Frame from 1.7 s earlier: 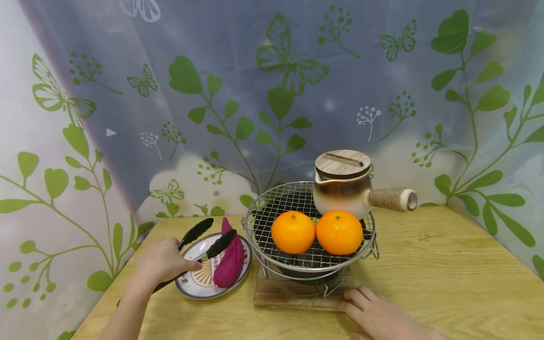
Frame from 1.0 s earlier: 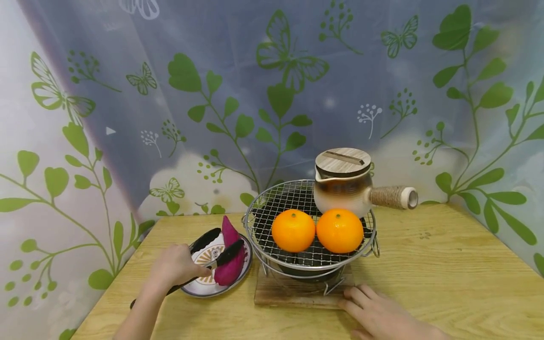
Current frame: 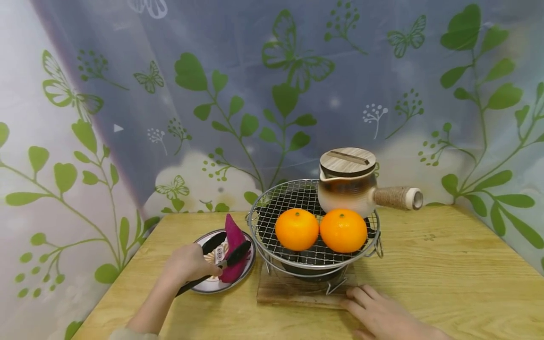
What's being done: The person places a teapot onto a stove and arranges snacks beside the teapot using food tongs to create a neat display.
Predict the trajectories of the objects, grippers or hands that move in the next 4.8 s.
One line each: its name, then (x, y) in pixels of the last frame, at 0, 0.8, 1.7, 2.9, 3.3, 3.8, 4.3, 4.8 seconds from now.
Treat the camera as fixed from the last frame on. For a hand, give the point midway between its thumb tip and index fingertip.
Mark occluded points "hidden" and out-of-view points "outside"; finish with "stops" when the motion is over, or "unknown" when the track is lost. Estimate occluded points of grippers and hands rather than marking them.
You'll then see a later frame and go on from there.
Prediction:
black-tipped metal food tongs: (211, 261) (207, 259) (208, 264) (202, 262) (196, 256) (189, 245) (185, 237) (189, 229)
purple sweet potato: (235, 251) (232, 250) (231, 248) (227, 241) (225, 235) (221, 222) (219, 213) (224, 203)
left hand: (215, 267) (213, 263) (214, 267) (206, 266) (201, 262) (194, 247) (191, 235) (197, 225)

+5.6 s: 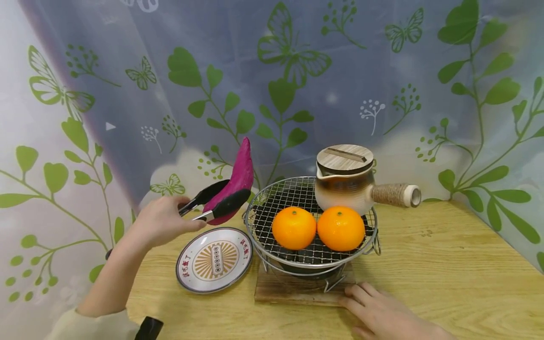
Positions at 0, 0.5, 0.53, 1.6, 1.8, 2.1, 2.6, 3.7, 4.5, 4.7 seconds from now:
black-tipped metal food tongs: (196, 213) (208, 209) (210, 208) (227, 204) (228, 204) (230, 206) (234, 206) (229, 203) (224, 200) (220, 199)
purple sweet potato: (237, 188) (254, 188) (256, 188) (274, 192) (275, 194) (277, 197) (278, 200) stops
left hand: (202, 209) (216, 205) (217, 205) (233, 203) (234, 202) (236, 204) (240, 204) (238, 203) (233, 197) (231, 195)

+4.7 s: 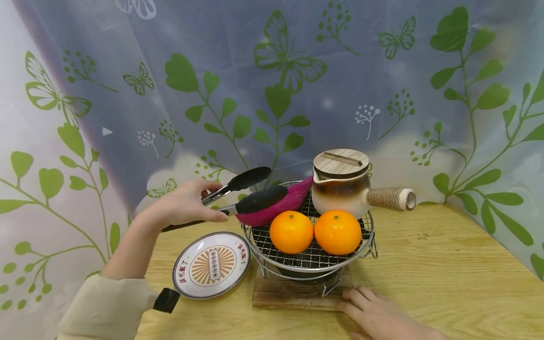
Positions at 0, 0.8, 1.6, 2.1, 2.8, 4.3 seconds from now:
black-tipped metal food tongs: (218, 203) (194, 201) (148, 230) (143, 240) (139, 261) (155, 267)
left hand: (228, 199) (203, 197) (158, 225) (153, 237) (151, 258) (166, 265)

